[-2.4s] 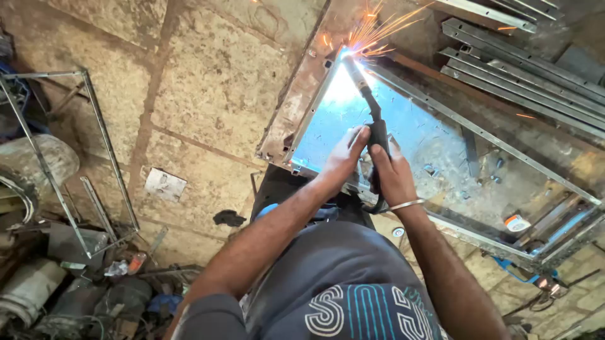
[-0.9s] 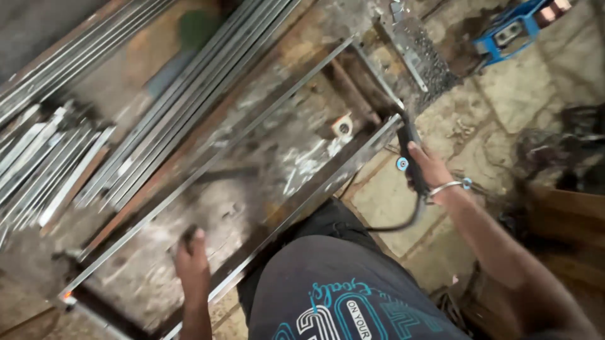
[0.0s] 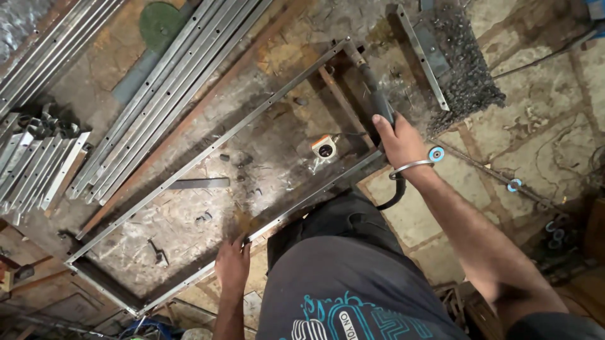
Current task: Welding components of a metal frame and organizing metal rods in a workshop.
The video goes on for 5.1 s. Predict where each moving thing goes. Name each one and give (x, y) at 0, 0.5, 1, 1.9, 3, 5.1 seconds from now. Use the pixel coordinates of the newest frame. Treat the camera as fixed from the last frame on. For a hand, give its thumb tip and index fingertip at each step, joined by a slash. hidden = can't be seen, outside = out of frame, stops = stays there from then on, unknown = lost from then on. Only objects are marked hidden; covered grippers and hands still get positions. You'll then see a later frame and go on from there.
black MIG welding torch: (380, 104) (374, 103) (411, 147) (414, 206) (434, 212) (412, 165)
rectangular steel tube frame: (244, 189) (244, 189) (244, 189) (244, 189) (244, 189) (257, 185)
left hand: (249, 244)/(243, 233) (248, 244)/(244, 234) (300, 206)/(288, 191) (406, 201)/(377, 179) (381, 202)/(369, 185) (116, 285)/(116, 291)
right hand: (376, 118)/(389, 125) (368, 118)/(384, 125) (407, 146)/(404, 164) (405, 209)/(397, 216) (428, 216)/(420, 220) unknown

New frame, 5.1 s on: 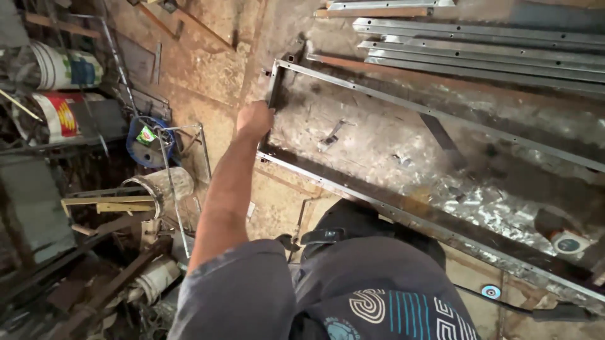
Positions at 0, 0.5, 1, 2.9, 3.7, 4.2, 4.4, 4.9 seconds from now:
black MIG welding torch: (562, 313) (562, 313) (562, 313) (562, 313) (562, 313) (562, 313) (569, 302) outside
rectangular steel tube frame: (430, 170) (427, 168) (439, 162) (438, 151) (410, 159) (409, 149) (440, 154) (440, 154)
left hand: (274, 111)/(264, 113) (272, 109)/(262, 111) (266, 104)/(255, 103) (207, 77)/(211, 83) (267, 92)/(257, 99) (299, 135)/(287, 123) (418, 198)/(423, 181) outside

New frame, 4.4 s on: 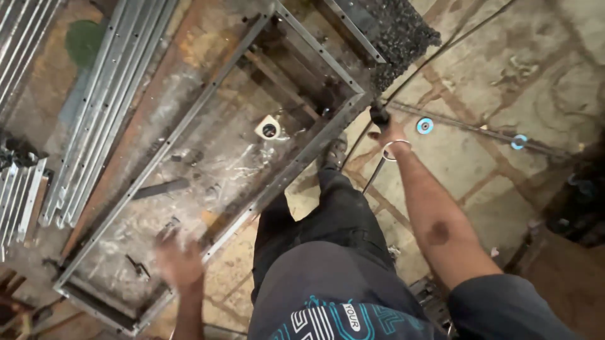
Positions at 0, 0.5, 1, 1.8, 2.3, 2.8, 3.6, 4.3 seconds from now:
black MIG welding torch: (380, 117) (448, 155) (420, 131) (401, 127) stops
left hand: (192, 237)/(174, 230) (369, 146)/(356, 137) (395, 140)/(366, 141) (395, 139)/(366, 148) (394, 134)/(372, 144) (394, 130)/(378, 136) (394, 133)/(372, 142) (395, 131)/(378, 139)
right hand: (369, 135)/(384, 115) (443, 170)/(431, 173) (418, 159)/(414, 167) (403, 157)/(406, 167) (401, 156)/(402, 170) (402, 155)/(403, 173) (402, 153)/(400, 162) (402, 155)/(402, 164)

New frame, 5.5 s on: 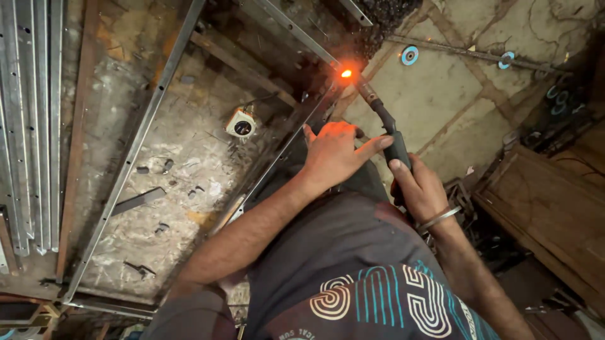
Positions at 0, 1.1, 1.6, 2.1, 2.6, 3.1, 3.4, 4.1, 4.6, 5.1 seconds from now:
black MIG welding torch: (395, 146) (371, 113) (295, 51) (285, 44) (279, 44) (290, 45) (287, 46) (288, 47) (289, 46) (288, 51)
left hand: (388, 146)/(354, 138) (358, 124)/(340, 88) (290, 65)/(283, 54) (287, 61)/(284, 51) (281, 58)/(279, 47) (288, 61)/(287, 52) (285, 61)/(278, 48) (280, 61)/(285, 53) (286, 61)/(283, 50) (282, 64)/(282, 53)
right hand: (397, 160)/(395, 166) (377, 137)/(374, 138) (297, 75)/(308, 91) (286, 64)/(300, 81) (278, 64)/(284, 62) (291, 64)/(301, 74) (289, 68)/(297, 79) (291, 66)/(302, 83) (289, 69)/(298, 78) (290, 73)/(295, 82)

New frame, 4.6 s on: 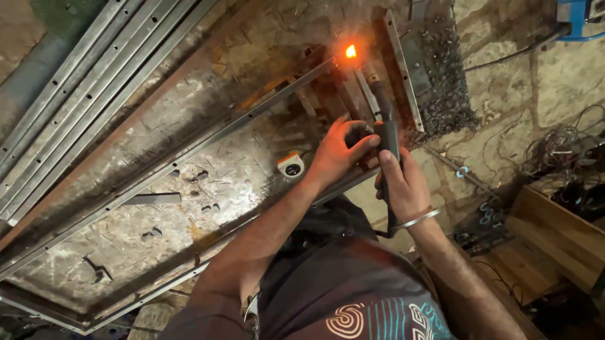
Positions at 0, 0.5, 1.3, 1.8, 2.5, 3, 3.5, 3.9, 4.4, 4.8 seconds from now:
black MIG welding torch: (387, 134) (383, 137) (390, 143) (392, 224) (207, 297) outside outside stops
left hand: (375, 141)/(365, 127) (373, 144)/(360, 128) (375, 150)/(363, 138) (343, 223)/(327, 200) (150, 333)/(161, 299) (102, 329)/(119, 296) outside/(110, 302) (97, 336)/(117, 296) (99, 331)/(116, 298) outside/(102, 307)
right hand: (384, 153)/(378, 157) (382, 155)/(374, 159) (386, 161)/(380, 164) (395, 242)/(392, 235) (219, 307)/(246, 302) outside outside/(112, 337) outside/(109, 339) outside outside/(106, 337)

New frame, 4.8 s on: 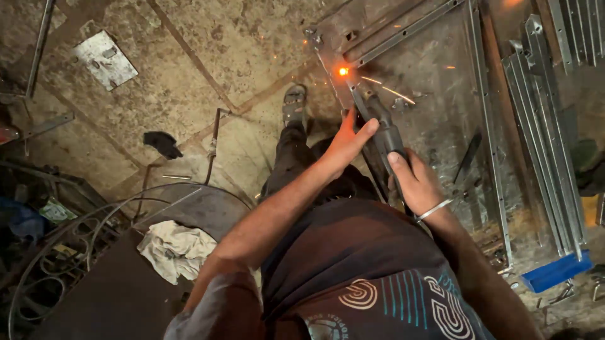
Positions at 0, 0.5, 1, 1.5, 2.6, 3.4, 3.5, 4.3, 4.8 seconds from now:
black MIG welding torch: (388, 138) (385, 139) (390, 139) (385, 138) (388, 138) (448, 152) (459, 146) (464, 81) (460, 74)
left hand: (376, 121)/(362, 100) (373, 122)/(356, 108) (376, 124)/(360, 100) (372, 122)/(372, 113) (375, 121)/(367, 106) (398, 149)/(380, 133) (417, 129)/(391, 109) (492, 59)/(451, 39) (493, 45)/(445, 41)
right hand: (394, 155)/(395, 152) (392, 156)/(393, 155) (395, 157)/(394, 162) (390, 156)/(390, 158) (393, 155)/(389, 161) (447, 172)/(432, 173) (458, 166)/(442, 171) (467, 95)/(443, 109) (464, 85)/(439, 100)

